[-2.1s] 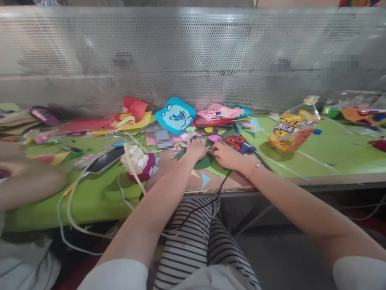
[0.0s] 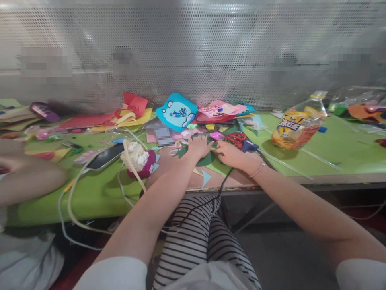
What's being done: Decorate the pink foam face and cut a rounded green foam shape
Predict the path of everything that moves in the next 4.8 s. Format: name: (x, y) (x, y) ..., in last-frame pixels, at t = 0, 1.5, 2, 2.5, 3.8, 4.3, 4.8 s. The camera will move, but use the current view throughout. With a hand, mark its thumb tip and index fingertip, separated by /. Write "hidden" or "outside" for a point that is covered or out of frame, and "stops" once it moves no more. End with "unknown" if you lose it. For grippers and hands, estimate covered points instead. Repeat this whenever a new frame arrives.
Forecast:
small clear bag of black clay: hidden (205, 138) (205, 138) (205, 138) (204, 137) (206, 138) (218, 140)
left hand: (213, 142)/(204, 140) (207, 141)/(202, 138) (208, 141)/(201, 139) (208, 142)/(200, 139) (200, 137)/(202, 135) (208, 134)/(207, 139) (216, 152)/(219, 152)
right hand: (218, 154)/(215, 157) (216, 154)/(207, 153) (216, 153)/(206, 151) (215, 154)/(205, 154) (218, 152)/(218, 152) (218, 143)/(216, 145) (220, 136)/(218, 138)

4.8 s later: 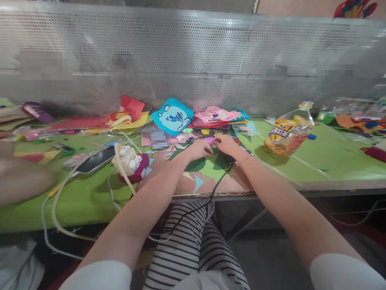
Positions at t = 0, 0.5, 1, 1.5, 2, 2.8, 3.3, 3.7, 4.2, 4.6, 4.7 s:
small clear bag of black clay: (213, 145) (208, 142) (211, 146) (204, 143) (203, 141) (205, 144) (203, 143) (201, 142) stops
thin strip of black clay: hidden hidden hidden hidden hidden hidden hidden (216, 129) (209, 135) (208, 138) (204, 138)
left hand: (211, 157)/(214, 157) (209, 145)/(210, 146) (212, 155)/(213, 155) (205, 139)/(205, 140) (207, 140)/(204, 140) (206, 143)/(206, 145) (207, 143)/(206, 143) (203, 140)/(203, 139) (203, 138)/(203, 138) (200, 140)/(201, 137) (199, 139)/(200, 137)
right hand: (215, 142)/(213, 144) (212, 142)/(210, 144) (212, 144)/(208, 145) (208, 144)/(204, 141) (207, 143)/(204, 139) (207, 142)/(205, 144) (206, 143)/(205, 142) (216, 129)/(214, 129) (209, 137)/(207, 134) (207, 138)/(210, 138) (207, 140)/(208, 135)

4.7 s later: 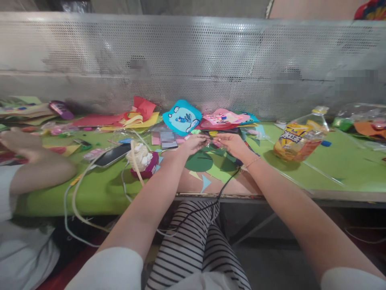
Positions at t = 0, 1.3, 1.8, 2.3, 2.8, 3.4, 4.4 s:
right hand: (215, 140)/(216, 136) (203, 149)/(193, 141) (201, 153)/(193, 138) (208, 150)/(200, 131) (204, 159)/(195, 139) (206, 158)/(198, 136) (206, 157)/(197, 135)

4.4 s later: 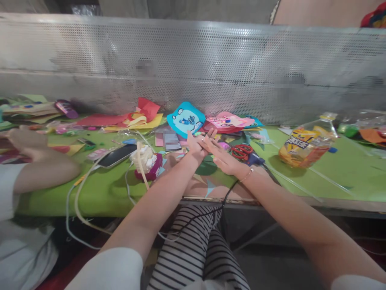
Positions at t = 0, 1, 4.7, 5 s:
right hand: (211, 161)/(203, 138) (215, 140)/(212, 139) (194, 128)/(197, 118) (198, 120)/(201, 113)

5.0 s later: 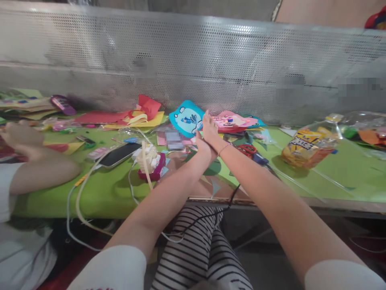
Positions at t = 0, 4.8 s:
left hand: (196, 130)/(210, 121) (207, 142)/(199, 142)
right hand: (202, 118)/(204, 111) (206, 142)/(207, 142)

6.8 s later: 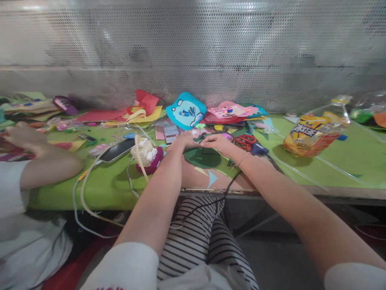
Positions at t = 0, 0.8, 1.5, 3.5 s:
right hand: (200, 147)/(201, 145) (198, 158)/(197, 158) (198, 163)/(197, 162) (201, 147)/(198, 135)

